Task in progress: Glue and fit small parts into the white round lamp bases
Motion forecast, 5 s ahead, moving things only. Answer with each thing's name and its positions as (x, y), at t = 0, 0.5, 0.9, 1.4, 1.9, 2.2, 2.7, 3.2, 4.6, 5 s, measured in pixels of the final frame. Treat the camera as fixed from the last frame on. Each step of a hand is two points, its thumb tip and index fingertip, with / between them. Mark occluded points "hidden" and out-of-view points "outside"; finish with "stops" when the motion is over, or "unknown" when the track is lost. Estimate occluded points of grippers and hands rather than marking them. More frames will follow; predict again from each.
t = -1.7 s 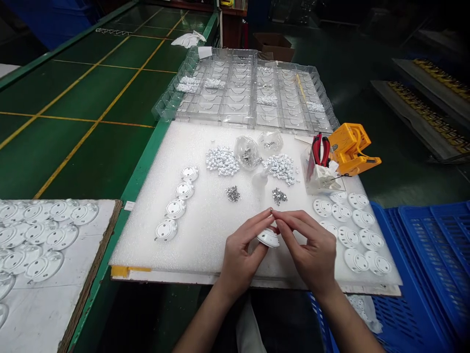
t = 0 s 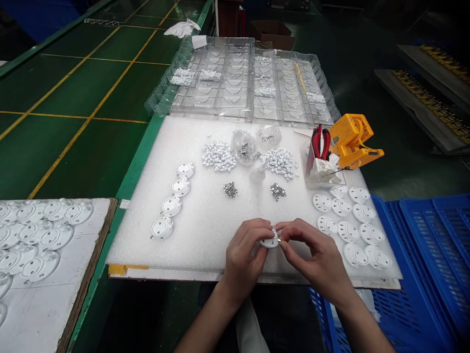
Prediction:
white round lamp base: (269, 240) (273, 244) (274, 245) (273, 246) (258, 238) (253, 239) (248, 239) (249, 237) (265, 237) (265, 236)
small white plastic piece: hidden hidden hidden hidden hidden hidden hidden (198, 169) (271, 231) (272, 231)
left hand: (271, 237)/(277, 238) (272, 241)/(284, 243) (271, 242)/(286, 243) (273, 243)/(285, 242) (261, 233)/(256, 234) (257, 237)/(250, 238) (250, 237)/(244, 238) (252, 235)/(247, 234) (265, 238)/(267, 223) (266, 236)/(271, 225)
right hand: (280, 240)/(281, 247) (281, 242)/(282, 250) (281, 240)/(281, 248) (282, 244)/(281, 249) (243, 200)/(239, 205) (207, 165)/(206, 168) (207, 167)/(205, 170) (209, 168)/(204, 174) (274, 233)/(270, 238) (270, 232)/(272, 230)

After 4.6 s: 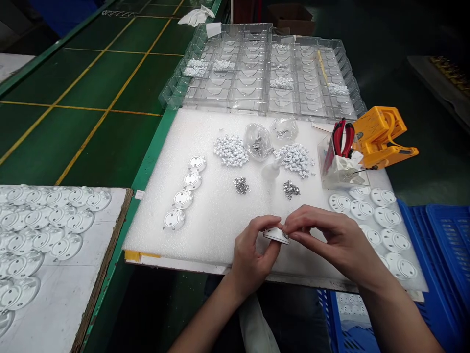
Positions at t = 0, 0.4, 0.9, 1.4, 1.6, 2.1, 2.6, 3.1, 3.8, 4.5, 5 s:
white round lamp base: (276, 235) (276, 234) (278, 232) (288, 241) (289, 242) (291, 243) (290, 243) (277, 231) (277, 226) (280, 227) (282, 227)
translucent glue bottle: (269, 175) (269, 175) (269, 175) (269, 175) (269, 175) (269, 175) (269, 175) (269, 175) (351, 193) (336, 206) (333, 209)
small white plastic piece: (284, 229) (285, 230) (284, 226) (291, 233) (294, 233) (295, 234) (295, 233) hidden hidden hidden hidden
left hand: (276, 236)/(279, 221) (277, 234)/(283, 224) (281, 233)/(287, 225) (287, 234)/(292, 233) (288, 238)/(292, 235) (288, 240)/(295, 240) (298, 264)/(294, 241) (280, 242)/(269, 225) (263, 217)/(268, 216) (270, 216)/(271, 217) (270, 218)/(272, 217)
right hand: (287, 232)/(282, 236) (282, 231)/(284, 228) (289, 231)/(289, 231) (297, 229)/(293, 233) (296, 231)/(297, 231) (294, 232)/(296, 232) (290, 231)/(295, 229) (274, 178)/(277, 166) (373, 173)/(347, 197) (329, 189)/(334, 216) (323, 193)/(329, 220)

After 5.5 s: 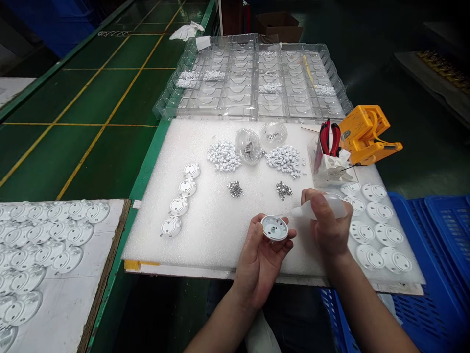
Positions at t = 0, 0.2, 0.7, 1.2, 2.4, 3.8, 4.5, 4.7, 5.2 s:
translucent glue bottle: (321, 209) (321, 209) (321, 210) (321, 210) (286, 175) (256, 177) stops
thin metal rod: (347, 168) (347, 168) (347, 168) (347, 168) (347, 168) (357, 192) (292, 211) (292, 212) (332, 203)
right hand: (310, 194)/(321, 220) (310, 194)/(322, 221) (310, 195)/(320, 221) (307, 196)/(320, 221) (283, 179)/(277, 182) (427, 176)/(399, 192) (319, 189)/(313, 202) (319, 190)/(314, 203) (387, 180)/(377, 196)

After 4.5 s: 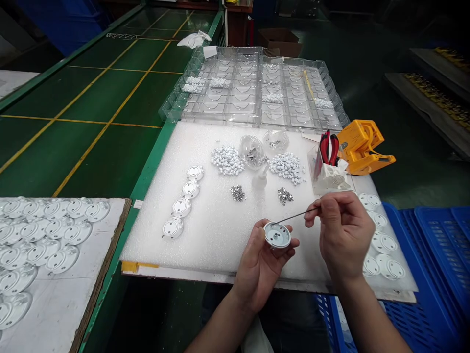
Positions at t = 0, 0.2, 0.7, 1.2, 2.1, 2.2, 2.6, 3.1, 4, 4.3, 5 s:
thin metal rod: (295, 216) (296, 217) (334, 209) (354, 176) stops
small white plastic piece: hidden hidden hidden hidden (272, 164) (274, 168) (309, 231) (287, 239) (285, 232) stops
left hand: (264, 224)/(269, 224) (265, 225)/(269, 224) (264, 224)/(270, 225) (264, 224)/(270, 225) (263, 226)/(268, 228) (266, 227)/(272, 227) (286, 236)/(287, 226) (284, 239)/(286, 231) (284, 241)/(287, 232) (289, 248)/(288, 231) (291, 250)/(289, 235)
right hand: (322, 196)/(316, 208) (322, 196)/(316, 209) (385, 189)/(376, 204) (383, 171)/(390, 164) (276, 167)/(274, 168) (277, 168)/(278, 168) (303, 230)/(301, 227) (287, 238)/(283, 237) (291, 237)/(290, 235) (294, 235)/(285, 238) (294, 234)/(289, 235)

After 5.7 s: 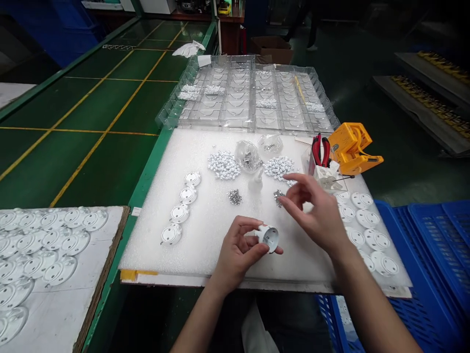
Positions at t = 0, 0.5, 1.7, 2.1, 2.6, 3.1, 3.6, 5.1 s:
white round lamp base: (269, 238) (257, 231) (276, 232) stops
translucent glue bottle: (256, 185) (302, 186) (325, 205) (323, 207) (327, 211) (323, 217) (319, 217) (319, 218)
left hand: (272, 244)/(261, 229) (254, 230)/(249, 224) (268, 223)/(267, 229) (263, 224)/(265, 229) (267, 226)/(270, 231) (264, 223)/(271, 232) stops
right hand: (277, 200)/(279, 182) (302, 190)/(299, 185) (335, 182)/(325, 204) (336, 183)/(326, 214) (335, 193)/(328, 220) (318, 201)/(322, 226) (310, 202)/(319, 228) (310, 202)/(319, 230)

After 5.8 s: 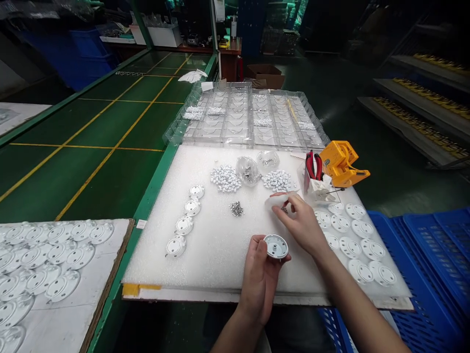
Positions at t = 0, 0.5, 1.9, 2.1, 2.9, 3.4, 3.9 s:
translucent glue bottle: (278, 203) (266, 207) stops
thin metal rod: (333, 191) (344, 189) (299, 228) (297, 228) (328, 189) stops
right hand: (273, 206)/(270, 202) (335, 191)/(353, 177) (313, 213)/(310, 226) (314, 214)/(311, 227) (367, 197)/(362, 197) (287, 238)/(281, 241) (285, 237)/(282, 240)

